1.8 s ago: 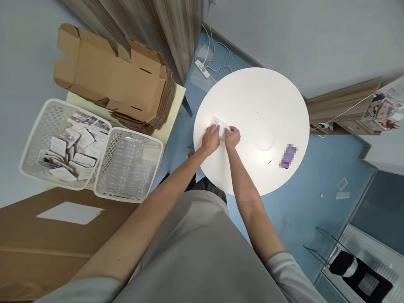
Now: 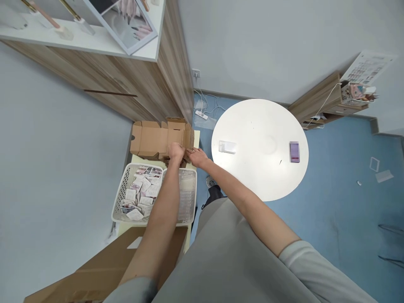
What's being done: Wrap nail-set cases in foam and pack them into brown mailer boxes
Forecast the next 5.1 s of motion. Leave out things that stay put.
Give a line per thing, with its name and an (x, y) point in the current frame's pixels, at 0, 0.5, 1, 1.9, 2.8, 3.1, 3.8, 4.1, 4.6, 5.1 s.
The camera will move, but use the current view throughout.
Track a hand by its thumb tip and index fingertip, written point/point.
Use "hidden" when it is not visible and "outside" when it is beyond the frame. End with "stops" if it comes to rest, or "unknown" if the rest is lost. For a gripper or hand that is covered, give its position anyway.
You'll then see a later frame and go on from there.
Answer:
brown cardboard mailer box: (160, 138) (158, 137) (229, 113) (258, 158) (261, 160) stops
left hand: (183, 149)/(182, 150) (180, 144)/(178, 143) (230, 136)/(230, 134) (250, 179)/(252, 174) (248, 172)/(251, 167) (249, 171)/(247, 163) (255, 170)/(250, 169) (252, 170)/(250, 170) stops
right hand: (193, 157)/(186, 153) (191, 160)/(185, 156) (240, 163)/(235, 155) unknown

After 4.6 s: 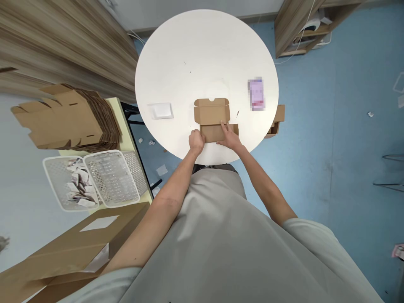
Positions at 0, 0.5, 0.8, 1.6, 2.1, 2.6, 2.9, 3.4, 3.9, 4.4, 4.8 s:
white foam-wrapped nail-set case: (161, 110) (161, 110) (161, 110) (161, 110) (159, 109) (165, 113) (180, 131) (216, 131) (214, 130) (217, 133) (214, 134)
left hand: (200, 136)/(201, 134) (199, 136)/(201, 134) (199, 136)/(202, 134) (200, 136)/(202, 135) (176, 115)/(168, 104) (174, 116)/(164, 109) (184, 129)/(178, 129) (215, 133)/(212, 125) (208, 133)/(209, 124) (212, 130)/(211, 126) (202, 134)/(201, 130)
right hand: (216, 141)/(221, 120) (235, 134)/(234, 134) (222, 134)/(225, 134) (228, 136)/(227, 139) (233, 137)/(234, 141) (234, 148)/(233, 151) (215, 142)/(217, 140) (222, 127)/(223, 126) (218, 129)/(220, 124) (220, 127)/(223, 123) (230, 132)/(231, 132)

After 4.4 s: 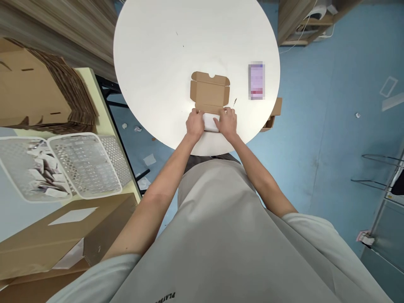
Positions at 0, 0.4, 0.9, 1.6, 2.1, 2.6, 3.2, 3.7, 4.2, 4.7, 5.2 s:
white foam-wrapped nail-set case: (211, 122) (207, 123) (207, 123) (211, 123) (212, 125) (213, 130) (217, 137) (217, 139) (217, 140) hidden hidden
brown cardboard mailer box: (210, 101) (209, 103) (211, 104) (213, 107) (213, 108) (213, 125) (216, 130) (217, 131) (217, 132) (218, 138) (216, 137)
left hand: (205, 118)/(205, 113) (194, 122)/(194, 118) (197, 124)/(197, 122) (199, 121)/(199, 111) (199, 120)/(199, 112) (201, 126)/(203, 116) (202, 137)/(203, 123) (205, 134)/(203, 122) (203, 135)/(204, 123) (205, 148)/(206, 132) (198, 149)/(204, 133)
right hand: (214, 115)/(218, 112) (225, 122)/(227, 122) (222, 125)/(223, 119) (222, 123)/(224, 114) (224, 122)/(226, 116) (224, 125)/(225, 114) (227, 131)/(227, 119) (229, 135)/(228, 123) (230, 134)/(229, 125) (228, 148)/(227, 135) (228, 148)/(225, 138)

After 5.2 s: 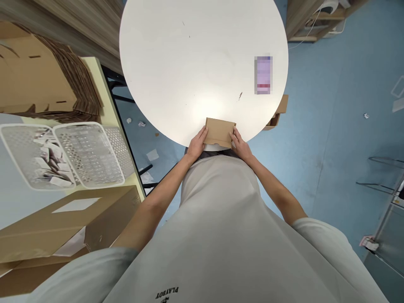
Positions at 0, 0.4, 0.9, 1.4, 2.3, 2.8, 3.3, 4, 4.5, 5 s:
brown cardboard mailer box: (220, 132) (220, 130) (220, 125) (220, 124) (220, 125) (219, 124) (217, 124) (221, 130) (250, 143) (279, 147)
left hand: (201, 143)/(208, 128) (204, 140)/(208, 127) (207, 124)/(205, 122) (204, 123)/(208, 125) (203, 120)/(205, 126) (203, 121)/(204, 122) (206, 123)/(203, 121) (208, 135)/(206, 130) (237, 150)/(237, 147) (266, 153)/(267, 147)
right hand: (231, 143)/(228, 133) (230, 141)/(231, 128) (234, 127)/(235, 125) (235, 129)/(233, 130) (234, 131)/(232, 133) (234, 127)/(234, 134) (232, 127)/(232, 125) (232, 133)/(235, 142) (264, 149)/(261, 145) (289, 155)/(284, 151)

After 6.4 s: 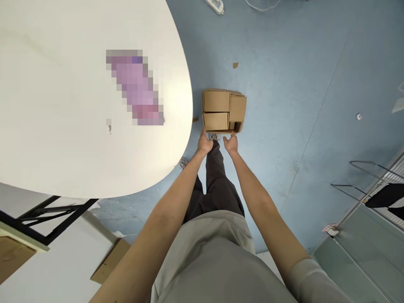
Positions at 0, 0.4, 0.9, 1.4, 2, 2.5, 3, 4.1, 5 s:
right hand: (224, 136)/(231, 131) (220, 151)/(224, 146) (127, 225)/(141, 208) outside outside outside outside outside outside

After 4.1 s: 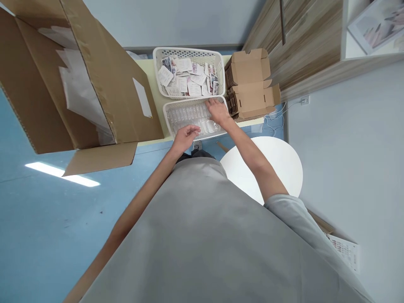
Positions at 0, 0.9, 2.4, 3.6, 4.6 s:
clear plastic nail-set case: (213, 125) (215, 125) (222, 123) (215, 120) (213, 117)
left hand: (199, 132)/(199, 129) (206, 133)/(210, 132) (209, 132)/(213, 132) (210, 129)/(213, 116) (210, 127)/(210, 114)
right hand: (209, 114)/(207, 102) (214, 133)/(211, 116) (223, 132)/(220, 113) (217, 115)/(217, 108) (214, 111)/(216, 112)

